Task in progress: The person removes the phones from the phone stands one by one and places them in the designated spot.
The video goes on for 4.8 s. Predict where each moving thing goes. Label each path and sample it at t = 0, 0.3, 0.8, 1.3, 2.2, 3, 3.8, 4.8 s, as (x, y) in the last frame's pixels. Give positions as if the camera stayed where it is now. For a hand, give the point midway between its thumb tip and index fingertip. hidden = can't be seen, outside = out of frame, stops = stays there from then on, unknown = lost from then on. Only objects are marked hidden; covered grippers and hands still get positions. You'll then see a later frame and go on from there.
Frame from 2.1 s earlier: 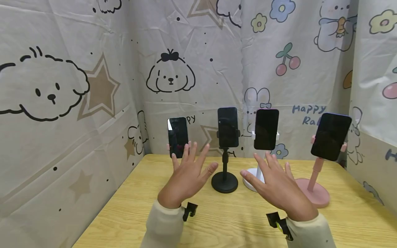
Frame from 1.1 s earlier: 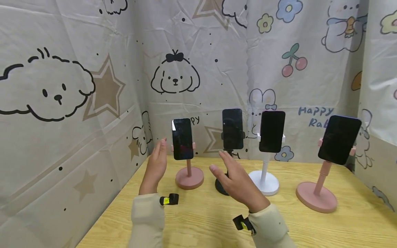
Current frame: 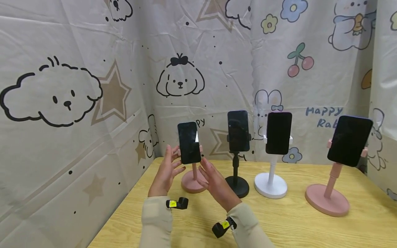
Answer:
black phone with light green edge: (189, 143) (190, 143) (191, 146) (196, 152) (206, 163) (220, 171) (238, 175) (242, 175)
short pink phone stand: (195, 171) (195, 171) (196, 174) (200, 182) (209, 195) (220, 206) (237, 211) (240, 212)
left hand: (172, 145) (175, 146) (179, 150) (187, 155) (200, 167) (213, 177) (228, 181) (222, 179)
right hand: (201, 159) (202, 158) (205, 158) (205, 159) (212, 169) (226, 177) (242, 184) (249, 173)

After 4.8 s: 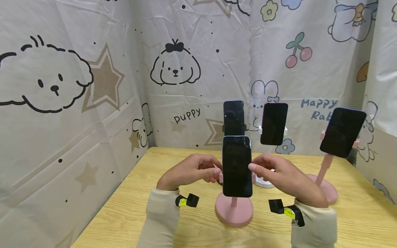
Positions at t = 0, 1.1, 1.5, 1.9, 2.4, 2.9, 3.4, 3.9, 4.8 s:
left hand: (216, 170) (218, 176) (218, 176) (217, 177) (217, 177) (217, 177) (217, 178) (217, 180) (214, 179)
right hand: (244, 164) (233, 139) (228, 141) (226, 142) (226, 142) (225, 142) (227, 143) (227, 144) (230, 143)

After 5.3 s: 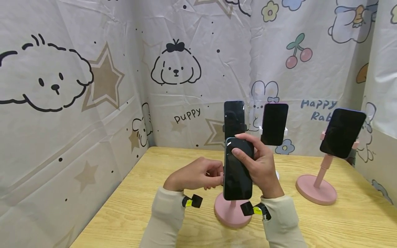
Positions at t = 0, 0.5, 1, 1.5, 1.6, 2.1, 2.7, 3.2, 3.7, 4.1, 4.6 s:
black phone with light green edge: (239, 169) (239, 168) (238, 173) (237, 173) (237, 173) (245, 170) (277, 172) (299, 192) (316, 214) (315, 223) (312, 227)
short pink phone stand: (233, 204) (233, 204) (233, 207) (233, 209) (233, 209) (234, 207) (235, 196) stops
right hand: (231, 143) (234, 142) (230, 147) (229, 148) (229, 148) (240, 142) (272, 145) (286, 163) (293, 184) (292, 196) (295, 204)

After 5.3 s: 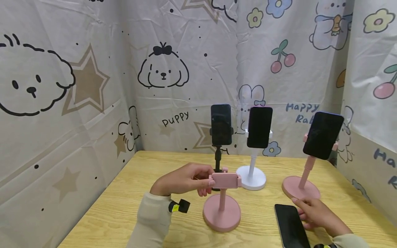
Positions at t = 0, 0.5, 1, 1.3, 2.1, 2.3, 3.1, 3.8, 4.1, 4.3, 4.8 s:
short pink phone stand: (222, 199) (222, 199) (222, 199) (221, 200) (191, 188) (183, 181) (161, 169) (158, 166) stops
left hand: (210, 182) (211, 181) (217, 181) (212, 181) (175, 169) (166, 164) (146, 148) (141, 145) (141, 144) (141, 144) (133, 136)
right hand: (286, 199) (290, 200) (290, 201) (289, 201) (290, 201) (290, 201) (290, 201) (290, 201) (290, 201) (290, 202) (288, 190)

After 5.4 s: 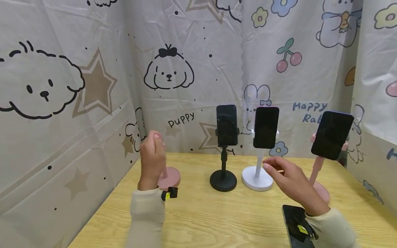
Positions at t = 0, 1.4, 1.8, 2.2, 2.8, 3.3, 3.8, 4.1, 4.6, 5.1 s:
black phone with dark blue edge: (227, 125) (227, 125) (227, 125) (227, 125) (225, 127) (225, 132) (225, 138) (225, 143) (225, 150) (225, 154)
black phone stand: (224, 164) (224, 164) (224, 164) (224, 164) (223, 166) (222, 172) (222, 180) (221, 186) (220, 196) (221, 201)
left hand: (157, 138) (206, 132) (207, 133) (207, 134) (206, 133) (205, 133) (210, 140) (210, 144) (211, 153) (211, 160)
right hand: (256, 163) (231, 140) (229, 141) (230, 141) (232, 141) (234, 141) (232, 144) (231, 148) (231, 154) (231, 159)

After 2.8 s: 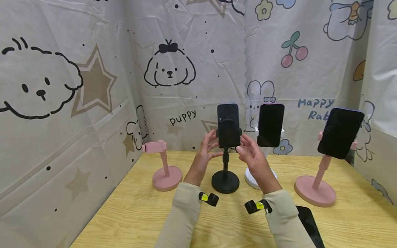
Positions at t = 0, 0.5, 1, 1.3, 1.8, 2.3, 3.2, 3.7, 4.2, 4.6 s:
black phone with dark blue edge: (228, 125) (228, 130) (228, 137) (228, 142) (228, 150) (228, 154) stops
black phone stand: (226, 165) (224, 172) (225, 180) (224, 186) (223, 196) (224, 203) stops
left hand: (208, 132) (207, 131) (212, 139) (212, 143) (214, 152) (214, 160) (209, 159) (211, 161) stops
right hand: (235, 140) (238, 140) (235, 143) (234, 147) (234, 154) (234, 159) (234, 152) (227, 144) stops

